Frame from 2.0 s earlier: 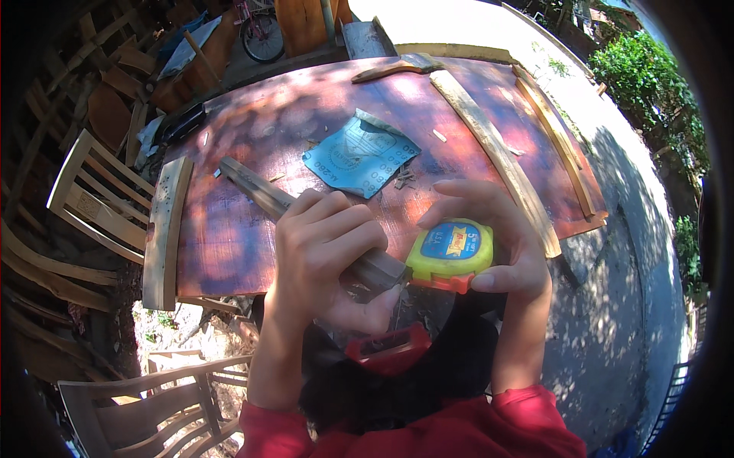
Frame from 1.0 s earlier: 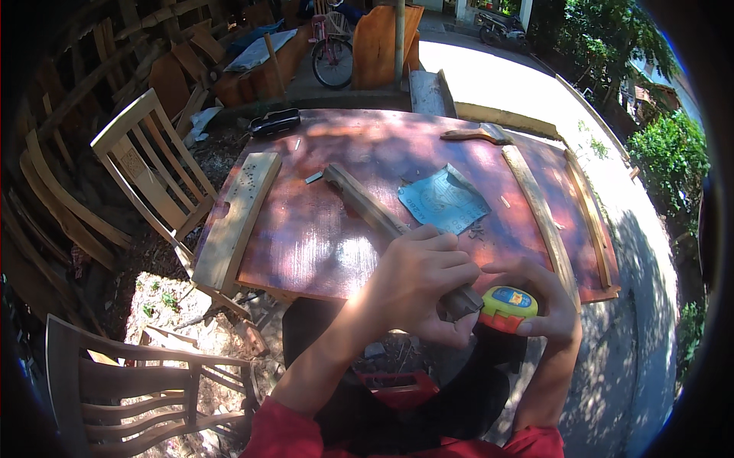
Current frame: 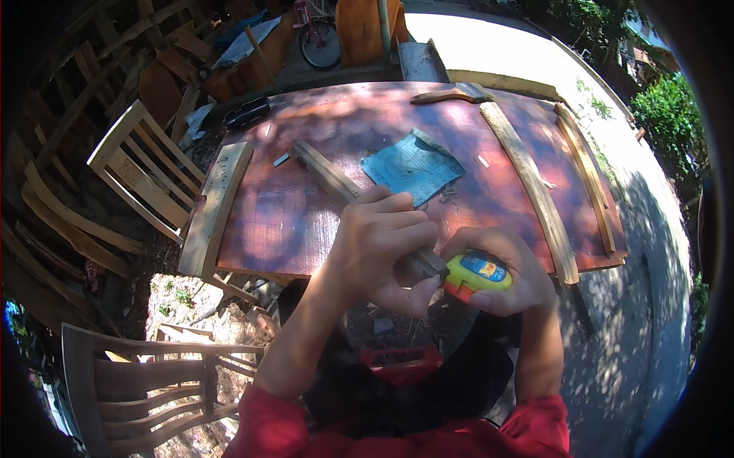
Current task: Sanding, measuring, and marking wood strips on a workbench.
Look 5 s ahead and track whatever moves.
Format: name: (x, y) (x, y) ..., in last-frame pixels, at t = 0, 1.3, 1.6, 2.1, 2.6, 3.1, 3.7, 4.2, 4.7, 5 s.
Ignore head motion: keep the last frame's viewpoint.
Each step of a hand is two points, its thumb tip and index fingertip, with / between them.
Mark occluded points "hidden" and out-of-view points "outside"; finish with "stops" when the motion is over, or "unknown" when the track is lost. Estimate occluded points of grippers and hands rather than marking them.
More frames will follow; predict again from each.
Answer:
yellow tape measure: (477, 275) (480, 278) (482, 279) (486, 278) (489, 289) (493, 228) (505, 204) stops
dark wood strip: (365, 206) (355, 214) (351, 215) (354, 215) (364, 209) (368, 205) (250, 206) (243, 201) (231, 210) (227, 218)
left hand: (425, 284)/(422, 248) (435, 288)/(418, 250) (440, 286)/(419, 245) (442, 285)/(411, 248) (460, 303)/(423, 253) (449, 285)/(429, 253) (317, 328)/(328, 264) (245, 301)/(246, 247) (241, 273)/(234, 237) (237, 268)/(207, 226)
right hand: (470, 308)/(451, 262) (479, 317)/(452, 266) (481, 317)/(452, 267) (484, 312)/(453, 264) (493, 336)/(459, 278) (475, 245)/(485, 205) (508, 224)/(519, 184) (232, 355)/(243, 253) (215, 323)/(241, 238) (221, 319)/(241, 235)

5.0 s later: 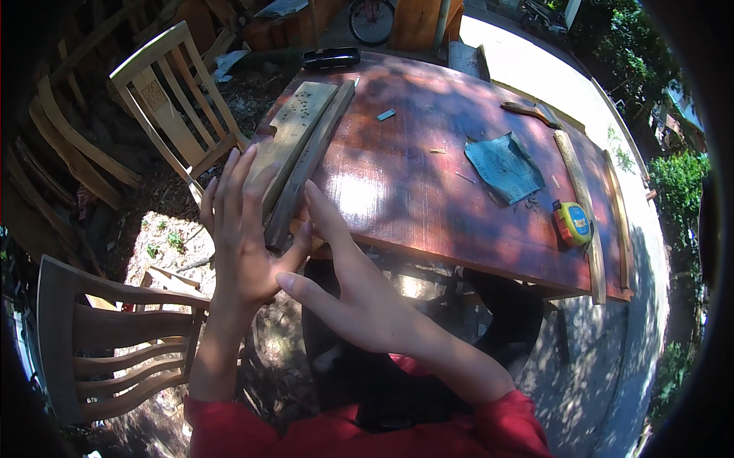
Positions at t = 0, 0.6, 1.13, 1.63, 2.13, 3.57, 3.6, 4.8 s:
thin light-brown wood strip: (620, 224) (620, 224) (620, 224) (619, 239) (602, 216) (456, 227) stops
blue sandpaper sheet: (505, 168) (505, 168) (505, 168) (505, 168) (505, 168) (544, 123) (548, 118) (547, 169)
left hand: (298, 220)/(279, 162) (289, 218)/(242, 166) (560, 333)/(586, 304) (599, 303)/(611, 275) (612, 321)/(641, 247) (450, 235)/(453, 202) (451, 235)/(453, 202) (469, 230)/(470, 202)
right hand: (287, 283)/(325, 182) (324, 285)/(330, 199) (609, 300)/(622, 284) (617, 291)/(618, 296) (602, 317)/(611, 310) (578, 138)/(582, 135) (588, 132)/(592, 127) (552, 201)/(562, 193)

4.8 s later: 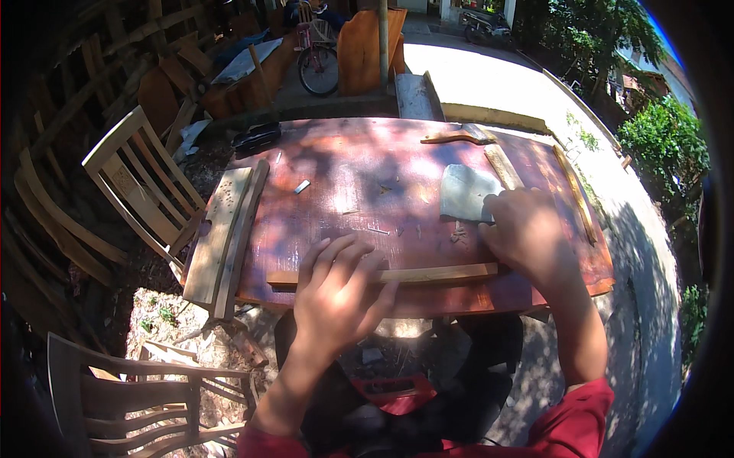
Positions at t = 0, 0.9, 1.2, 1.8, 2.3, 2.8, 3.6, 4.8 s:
thin light-brown wood strip: (384, 276) (373, 277) (363, 279) (378, 279) (379, 275) (362, 279) (357, 245) (356, 259)
blue sandpaper sheet: (470, 194) (456, 174) stops
small metal nail: (377, 231) (377, 231) (377, 231) (376, 228) (364, 238) (312, 249) (343, 294) (344, 271)
left hand: (390, 280)/(383, 254) (347, 266)/(343, 243) (305, 227)/(300, 216) (370, 235)/(367, 219) (366, 243)/(361, 226) (318, 262)/(304, 228) (342, 305)/(337, 290) (340, 282)/(336, 269)
right hand: (484, 223)/(493, 212) (431, 257)/(429, 233) (431, 264)/(429, 243) (430, 261)/(427, 237) (428, 265)/(429, 243) (422, 280)/(427, 266) (394, 286)/(378, 243) (546, 260)/(560, 233)

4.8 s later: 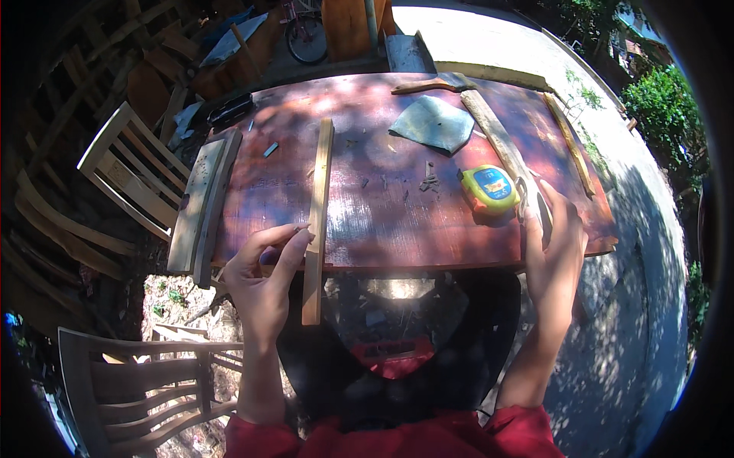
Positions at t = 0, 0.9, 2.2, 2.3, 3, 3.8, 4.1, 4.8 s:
thin light-brown wood strip: (318, 215) (318, 215) (331, 230) (335, 227) (347, 230) (350, 226) (328, 233) (302, 227)
wide pale wood slat: (516, 166) (516, 166) (516, 166) (516, 166) (516, 166) (542, 142) (515, 183) (462, 200)
small metal nail: (309, 228) (304, 225) (289, 244) (281, 241) (270, 210) (274, 216) (254, 248) hidden
left hand: (306, 239)/(302, 227) (302, 236)/(300, 226) (287, 256)/(285, 249) (283, 251)/(280, 245) (274, 218)/(270, 211) (278, 228)/(271, 216) (257, 255)/(253, 247) (247, 263)/(240, 255)
right hand: (535, 214)/(550, 185) (523, 227)/(530, 203) (419, 243)/(393, 208) (420, 238)/(395, 205) (553, 221)/(565, 195) (517, 283)/(514, 258) (474, 298)/(473, 275) (439, 317)/(436, 297)

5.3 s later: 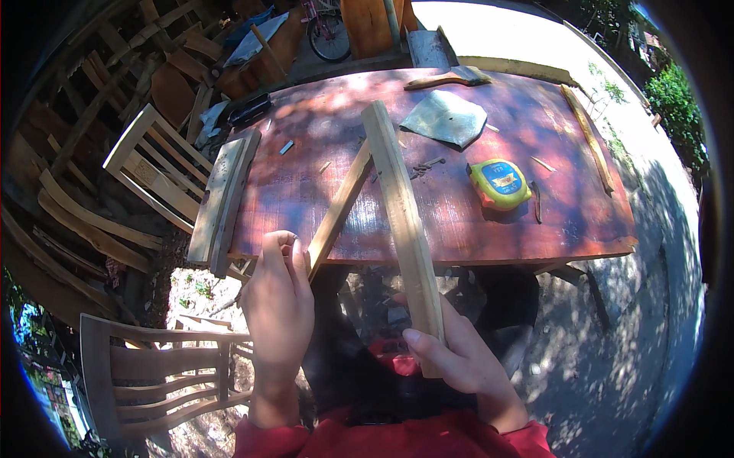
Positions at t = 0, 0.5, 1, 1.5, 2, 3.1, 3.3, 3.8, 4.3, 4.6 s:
thin light-brown wood strip: (334, 218) (347, 225) (366, 236) (366, 236) (366, 236) (355, 239) (355, 237) (357, 239) (356, 239) (360, 232)
wide pale wood slat: (406, 235) (397, 253) (387, 252) (366, 249) (385, 229) (400, 226) (401, 221) (388, 215) (384, 228) (389, 219)
small metal nail: hidden hidden hidden hidden (315, 214) (349, 147) (350, 147) (358, 153) stops
left hand: (302, 250)/(293, 244) (326, 255)/(322, 251) (356, 268)/(349, 262) (347, 268)/(340, 257) (317, 223)/(315, 220) (348, 158)/(346, 147) (351, 159)/(347, 146) (354, 166)/(350, 153) stops
right hand: (410, 334)/(405, 299) (391, 340)/(394, 291) (377, 339)/(397, 274) (361, 344)/(396, 277) (390, 331)/(402, 270) (394, 331)/(407, 271) (397, 330)/(412, 270) (411, 340)/(433, 273) (415, 330)/(423, 265) (416, 321)/(429, 249)

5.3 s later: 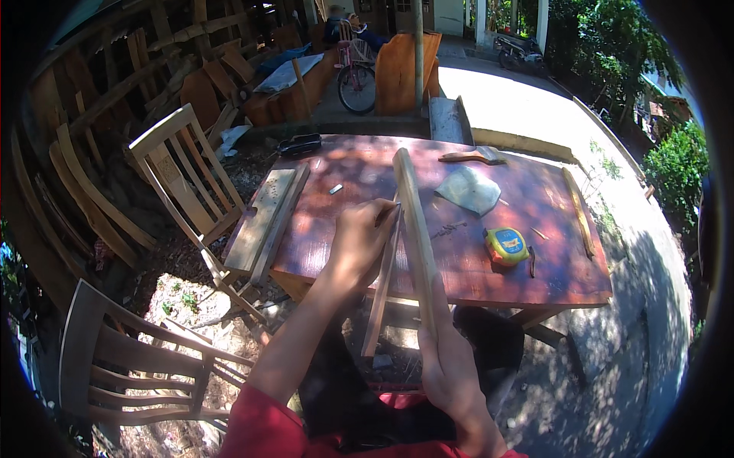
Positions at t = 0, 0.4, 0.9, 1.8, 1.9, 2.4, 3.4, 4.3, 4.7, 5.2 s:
wide pale wood slat: (424, 269) (419, 270) (434, 251) (432, 261) (425, 270) (432, 274) (430, 271) (431, 267) (424, 267) (420, 266)
left hand: (396, 211)/(394, 203) (396, 212)/(394, 204) (396, 212)/(394, 203) (394, 214)/(394, 203) (395, 213)/(395, 202) (395, 212)/(395, 202) (387, 198)/(386, 195) (394, 203)/(391, 194) stops
right hand: (427, 332)/(444, 277) (428, 331)/(442, 279) (432, 326)/(450, 273) (436, 331)/(452, 279) (436, 333)/(450, 280) (443, 324)/(452, 273) (440, 328)/(450, 274) (432, 330)/(448, 275) stops

